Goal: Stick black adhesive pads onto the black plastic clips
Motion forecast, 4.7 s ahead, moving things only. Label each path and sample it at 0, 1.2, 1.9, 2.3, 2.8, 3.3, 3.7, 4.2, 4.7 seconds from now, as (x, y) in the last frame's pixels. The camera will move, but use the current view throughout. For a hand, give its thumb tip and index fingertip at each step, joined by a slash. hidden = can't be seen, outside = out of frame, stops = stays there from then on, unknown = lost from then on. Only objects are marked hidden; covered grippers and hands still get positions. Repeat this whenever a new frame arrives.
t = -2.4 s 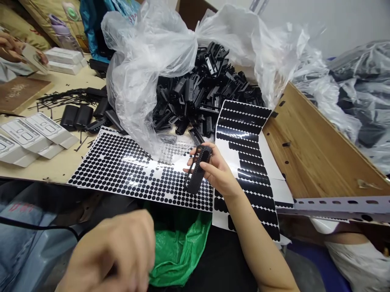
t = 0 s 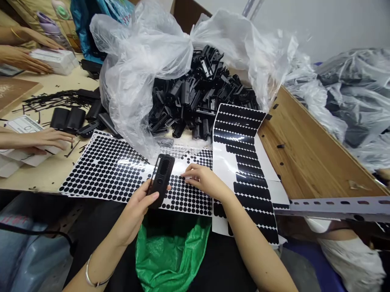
black plastic clip: (161, 180) (167, 180) (165, 179) (169, 180) (163, 191) (171, 195) (189, 179) (183, 193) (182, 192)
black oblong adhesive pad: hidden hidden hidden hidden hidden hidden (243, 169) (216, 174) (190, 178)
left hand: (161, 190)/(165, 181) (176, 193)/(171, 181) (175, 195)/(171, 182) (176, 196)/(173, 180) (169, 190)/(168, 178) (177, 192)/(177, 183) (192, 184)/(194, 170) (185, 193)/(191, 183) (184, 196)/(185, 192)
right hand: (184, 178)/(179, 178) (172, 180)/(174, 183) (168, 184)/(181, 190) (166, 187)/(166, 176) (228, 160)/(223, 159) (241, 173)/(240, 169) (242, 165)/(242, 170) (221, 165)/(218, 171) (192, 177)/(193, 183)

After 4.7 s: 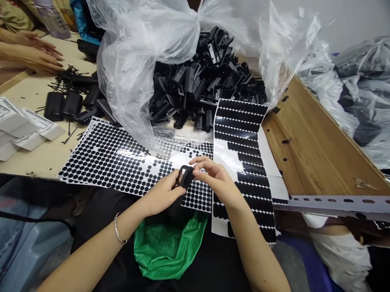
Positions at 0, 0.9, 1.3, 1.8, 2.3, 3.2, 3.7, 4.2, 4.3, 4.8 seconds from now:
left hand: (183, 188)/(185, 184) (184, 187)/(186, 183) (184, 188)/(187, 182) (183, 188)/(186, 184) (183, 189)/(187, 183) (186, 183)/(182, 186) (185, 180)/(187, 181) (185, 180)/(193, 173) (187, 180)/(192, 175) (193, 187)/(188, 182)
right hand: (193, 169)/(194, 175) (195, 167)/(195, 174) (192, 169)/(192, 174) (192, 169)/(193, 175) (191, 169)/(192, 175) (188, 174)/(192, 177) (188, 181)/(198, 161) (187, 176)/(183, 167) (187, 176)/(183, 170) (185, 178)/(185, 171)

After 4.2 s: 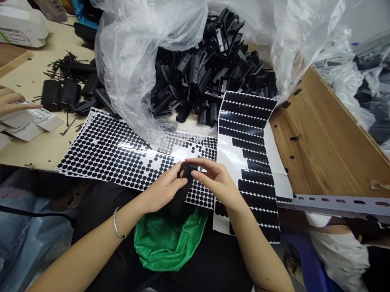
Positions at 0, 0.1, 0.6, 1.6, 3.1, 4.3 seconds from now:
left hand: (188, 177)/(195, 169) (190, 176)/(195, 171) (195, 184)/(190, 178) (197, 200)/(195, 169) (190, 170)/(192, 173) (193, 198)/(181, 206)
right hand: (190, 172)/(186, 163) (190, 172)/(186, 166) (188, 174)/(188, 167) (185, 187)/(184, 166) (197, 134)/(200, 120) (212, 138)/(218, 135)

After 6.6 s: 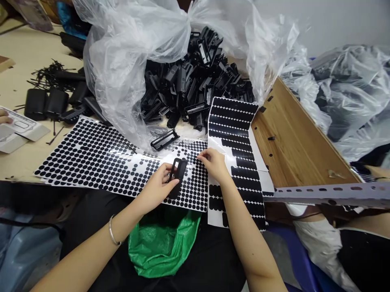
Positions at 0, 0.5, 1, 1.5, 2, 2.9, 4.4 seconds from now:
black plastic clip: (177, 178) (176, 168) (176, 168) (174, 167) (175, 167) (173, 173) (179, 179)
left hand: (179, 178)/(178, 171) (181, 170)/(173, 162) (181, 172)/(171, 163) (180, 173)/(171, 164) (181, 173)/(171, 164) (179, 170)/(175, 159) (188, 185)/(181, 167)
right hand: (197, 154)/(199, 158) (181, 171)/(184, 174) (181, 169)/(183, 172) (180, 169)/(183, 171) (180, 170)/(187, 173) (231, 153)/(230, 151) (189, 168)/(191, 172)

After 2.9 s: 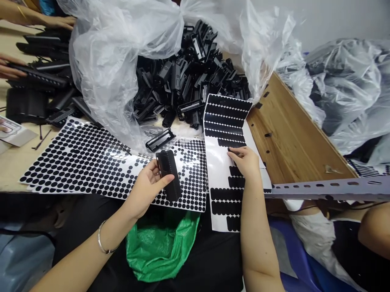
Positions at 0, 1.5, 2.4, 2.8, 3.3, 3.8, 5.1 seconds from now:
black plastic clip: (169, 175) (176, 181) stops
left hand: (175, 172)/(170, 161) (185, 187)/(177, 167) stops
right hand: (227, 151)/(227, 149) (185, 170)/(187, 174) stops

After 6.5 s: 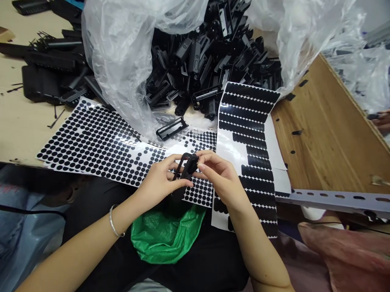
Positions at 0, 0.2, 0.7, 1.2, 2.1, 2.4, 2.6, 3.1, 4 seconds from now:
black plastic clip: (185, 174) (185, 174) (184, 174) (185, 174) (184, 173) (185, 174) (185, 173) (183, 172) (189, 180)
left hand: (194, 183)/(190, 160) (194, 182)/(190, 160) (193, 182)/(189, 161) (193, 182)/(190, 160) (194, 182)/(190, 159) (195, 182)/(189, 161) (195, 181)/(189, 164) (194, 179)/(188, 163) (199, 190)/(193, 168)
right hand: (197, 164)/(198, 167) (197, 163)/(197, 167) (196, 163)/(197, 167) (195, 163)/(197, 166) (194, 162)/(198, 165) (195, 162)/(200, 167) (195, 162)/(200, 168) (195, 162)/(199, 165) (200, 156)/(189, 160)

